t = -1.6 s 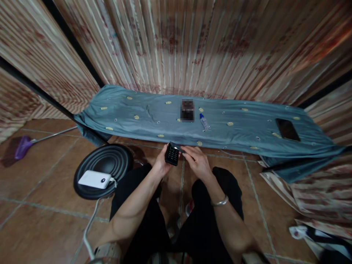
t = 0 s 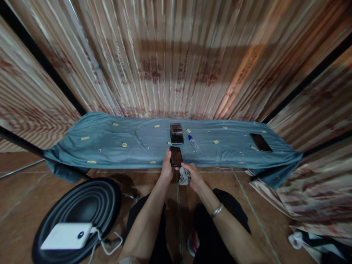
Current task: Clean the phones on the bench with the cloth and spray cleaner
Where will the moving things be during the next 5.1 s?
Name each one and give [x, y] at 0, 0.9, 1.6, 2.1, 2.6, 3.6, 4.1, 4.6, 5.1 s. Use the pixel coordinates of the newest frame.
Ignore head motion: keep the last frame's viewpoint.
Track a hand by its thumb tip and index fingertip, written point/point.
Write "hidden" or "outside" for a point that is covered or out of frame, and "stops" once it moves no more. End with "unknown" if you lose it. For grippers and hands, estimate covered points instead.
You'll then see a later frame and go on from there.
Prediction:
black flip phone: [175, 156] [177, 138] [177, 138] [177, 136] stops
small white cloth: [184, 176] [183, 157] [183, 155] [184, 155] [183, 130] [177, 143] [175, 134] [177, 143] [158, 139]
left hand: [171, 149]/[174, 148] [175, 149]/[173, 144] [174, 150]/[174, 143] [175, 148]/[174, 141] [176, 148]/[172, 145] [178, 149]/[176, 143] [178, 149]/[174, 142] [178, 150]/[175, 142] [177, 151]/[177, 149]
right hand: [180, 163]/[179, 166] [179, 146]/[180, 148] [180, 143]/[180, 148] [181, 143]/[181, 149] [183, 131]/[182, 125] [182, 143]/[174, 141] [178, 139]/[172, 136] [182, 147]/[174, 146] [164, 140]/[156, 139]

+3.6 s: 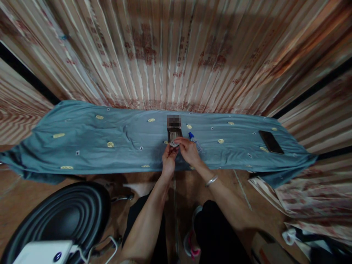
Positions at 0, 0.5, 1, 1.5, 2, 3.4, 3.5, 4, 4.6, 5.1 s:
small white cloth: [174, 143] [173, 131] [175, 143] [152, 137] [151, 143] stops
smartphone in tan case: [271, 142] [271, 142] [271, 142] [271, 142] [271, 142] [267, 144] [262, 141] [181, 135] [165, 138] [170, 140]
left hand: [176, 151]/[173, 142] [176, 150]/[171, 141] [176, 151]/[172, 141] [175, 154]/[174, 151] [173, 157]/[170, 152] [186, 167]/[184, 165] [188, 167]/[186, 164] [169, 150]/[172, 147] [156, 139]/[165, 139] [158, 138]/[168, 138]
right hand: [181, 143]/[172, 141] [176, 138]/[169, 133] [181, 149]/[172, 147] [159, 140]/[149, 138] [175, 140]/[169, 130] [273, 141]/[267, 141] [267, 146]/[260, 145] [191, 148]/[186, 144] [174, 152]/[178, 142] [176, 150]/[177, 139]

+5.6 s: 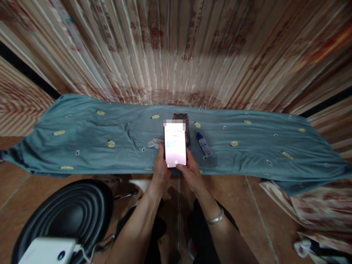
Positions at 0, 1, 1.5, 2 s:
smartphone in tan case: [175, 144] [183, 148] [179, 148] [179, 150]
right hand: [176, 164]/[180, 144] [178, 162]/[182, 145] [179, 162]/[181, 145] [183, 160]/[182, 145]

